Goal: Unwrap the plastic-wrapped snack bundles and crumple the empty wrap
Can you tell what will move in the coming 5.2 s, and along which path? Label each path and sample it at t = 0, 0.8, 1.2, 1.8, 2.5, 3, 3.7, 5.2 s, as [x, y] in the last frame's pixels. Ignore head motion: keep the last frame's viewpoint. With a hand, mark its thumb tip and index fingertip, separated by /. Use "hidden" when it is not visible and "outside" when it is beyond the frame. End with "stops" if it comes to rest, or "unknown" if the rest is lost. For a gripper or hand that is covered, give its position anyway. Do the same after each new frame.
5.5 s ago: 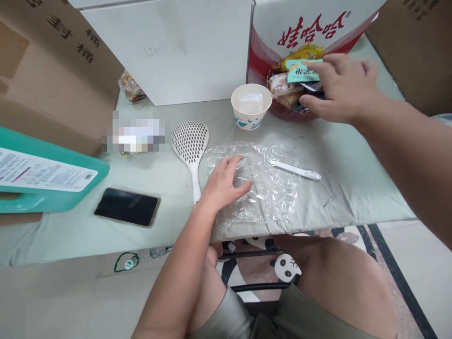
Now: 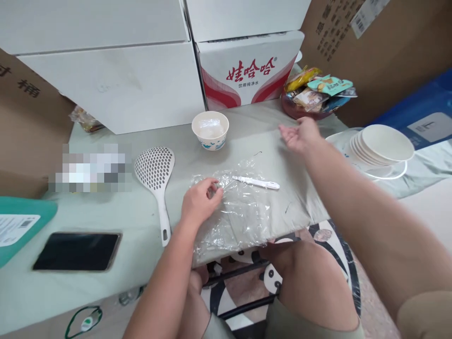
clear plastic wrap sheet: [234, 213] [229, 212] [223, 215] [203, 200] [198, 210] [212, 197] [220, 198] [221, 195]
left hand: [220, 189]/[219, 185] [205, 188]/[204, 179] [202, 185]/[201, 185] [157, 174]/[158, 180] [160, 169]/[167, 180] [153, 172]/[164, 181] [185, 193]/[187, 183] [184, 191]/[180, 179]
right hand: [293, 126]/[284, 123] [257, 183]/[252, 172] [249, 185]/[242, 177] [248, 181]/[250, 170] [229, 205]/[227, 207] [244, 186]/[254, 167] [256, 183]/[253, 178] [257, 182]/[253, 178]

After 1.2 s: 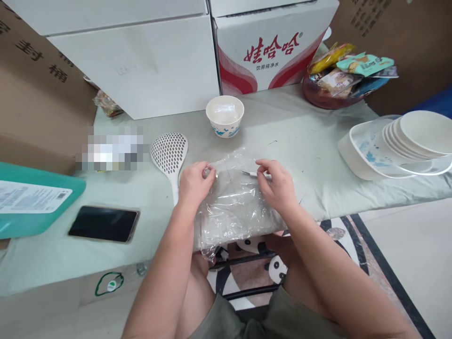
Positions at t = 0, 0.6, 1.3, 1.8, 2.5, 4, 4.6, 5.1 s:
clear plastic wrap sheet: [233, 202] [213, 185] [209, 194] [223, 182] [231, 184] [231, 181] [229, 180] [226, 180]
left hand: [213, 171]/[212, 171] [170, 157]/[171, 162] [173, 152]/[180, 163] [167, 154]/[177, 164] [197, 176]/[198, 167] [195, 174]/[192, 163] [192, 170]/[181, 154] [185, 169]/[177, 159]
right hand: [261, 173]/[254, 164] [261, 168]/[263, 158] [239, 191]/[237, 194] [256, 172]/[268, 154] [268, 171]/[265, 165] [269, 170]/[265, 165] [271, 167]/[267, 163] [267, 172]/[265, 163]

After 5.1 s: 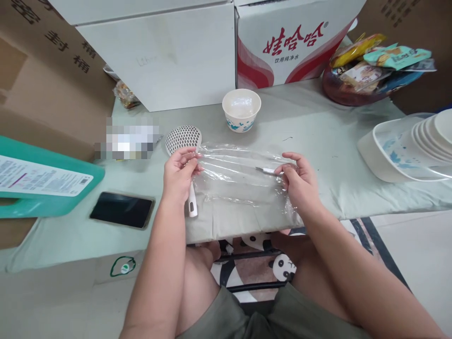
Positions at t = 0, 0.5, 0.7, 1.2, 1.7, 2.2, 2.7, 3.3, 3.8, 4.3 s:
clear plastic wrap sheet: [240, 173] [241, 175] [242, 175] [239, 177] [240, 170] [235, 169] [242, 189] [244, 181] [242, 180] [243, 174]
left hand: [200, 160]/[193, 150] [198, 159]/[192, 153] [196, 158]/[194, 157] [197, 156]/[189, 154] [208, 165]/[204, 155] [201, 157]/[199, 159] [199, 154]/[197, 163] [212, 172]/[200, 150] [207, 170]/[201, 162] [205, 167]/[199, 164]
right hand: [283, 166]/[281, 158] [286, 166]/[285, 159] [288, 165]/[287, 159] [284, 165]/[285, 161] [279, 169]/[284, 152] [278, 173]/[276, 174] [279, 176]/[286, 188] [275, 173]/[287, 171] [272, 177]/[281, 171] [282, 166]/[283, 165]

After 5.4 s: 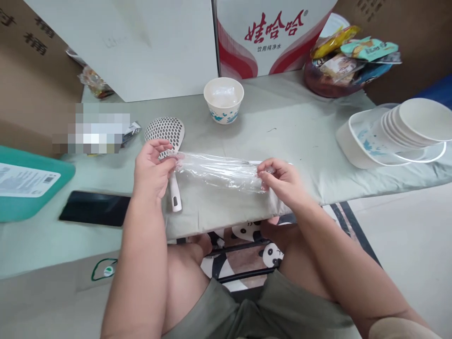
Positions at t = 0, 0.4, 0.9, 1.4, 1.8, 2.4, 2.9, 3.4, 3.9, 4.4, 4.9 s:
clear plastic wrap sheet: [219, 170] [219, 188] [209, 179] [220, 166] [220, 164] [216, 195] [228, 177] [225, 183] [254, 160] [243, 186] [233, 184]
left hand: [179, 162]/[168, 146] [181, 157]/[170, 141] [171, 153]/[155, 139] [185, 160]/[178, 157] [175, 158]/[176, 159] [191, 158]/[176, 135] [217, 165]/[212, 143] [218, 161]/[222, 159] [231, 174]/[232, 165] [238, 194]/[240, 184] [224, 174]/[240, 159]
right hand: [257, 173]/[257, 171] [254, 179]/[232, 180] [239, 200]/[234, 193] [254, 168]/[264, 165] [265, 164]/[267, 164] [234, 201]/[224, 194] [227, 199]/[225, 209] [235, 217]/[229, 226] [275, 149]/[262, 138] [252, 166]/[245, 156] [237, 206]/[235, 210]

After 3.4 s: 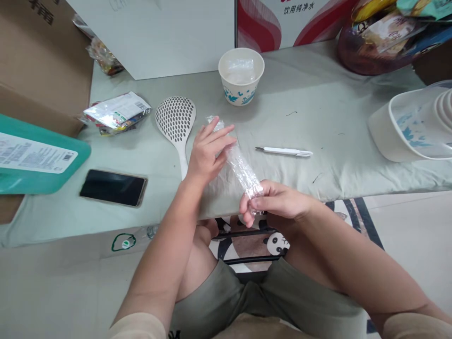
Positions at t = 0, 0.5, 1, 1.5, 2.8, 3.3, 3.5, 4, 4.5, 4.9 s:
clear plastic wrap sheet: [239, 168] [271, 144] [259, 172] [247, 169] [255, 166] [242, 156] [240, 151] [248, 158] [242, 160] [245, 147]
left hand: [231, 145]/[235, 143] [244, 159]/[245, 150] [257, 179]/[257, 168] [240, 157]/[256, 143] [254, 177]/[267, 159] [249, 163]/[251, 148] [247, 155]/[244, 145] [259, 157]/[254, 163] [260, 167]/[250, 163] [267, 147]/[257, 150]
right hand: [250, 204]/[242, 212] [298, 132]/[282, 120] [269, 151]/[260, 140] [250, 192]/[246, 197] [254, 181]/[251, 183] [251, 169]/[248, 163] [257, 160]/[257, 150] [255, 161]/[258, 162] [252, 165]/[247, 162] [254, 163]/[247, 150]

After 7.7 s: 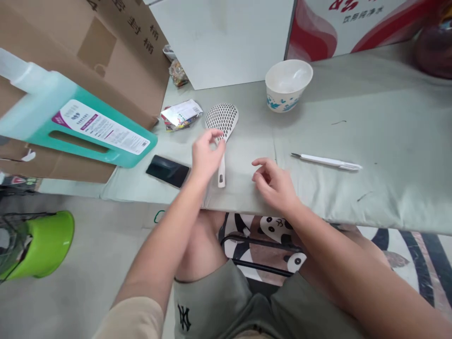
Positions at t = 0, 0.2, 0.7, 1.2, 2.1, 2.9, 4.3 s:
plastic-wrapped snack bundle: [182, 115] [187, 113] [185, 106] [274, 155] [287, 144] [275, 142] [279, 145]
white utility knife: [327, 162] [327, 162] [327, 162] [327, 162] [326, 157] [333, 148] [316, 145]
left hand: [221, 141]/[223, 135] [198, 128]/[193, 107] [196, 124]/[184, 101] [269, 158]/[281, 156] [298, 164]/[286, 145] [287, 174]/[266, 135] [288, 167]/[270, 137]
right hand: [255, 177]/[250, 168] [248, 175]/[242, 168] [248, 175]/[242, 168] [300, 169]/[300, 157] [336, 159]/[336, 143] [315, 160]/[314, 155] [307, 154]/[302, 156]

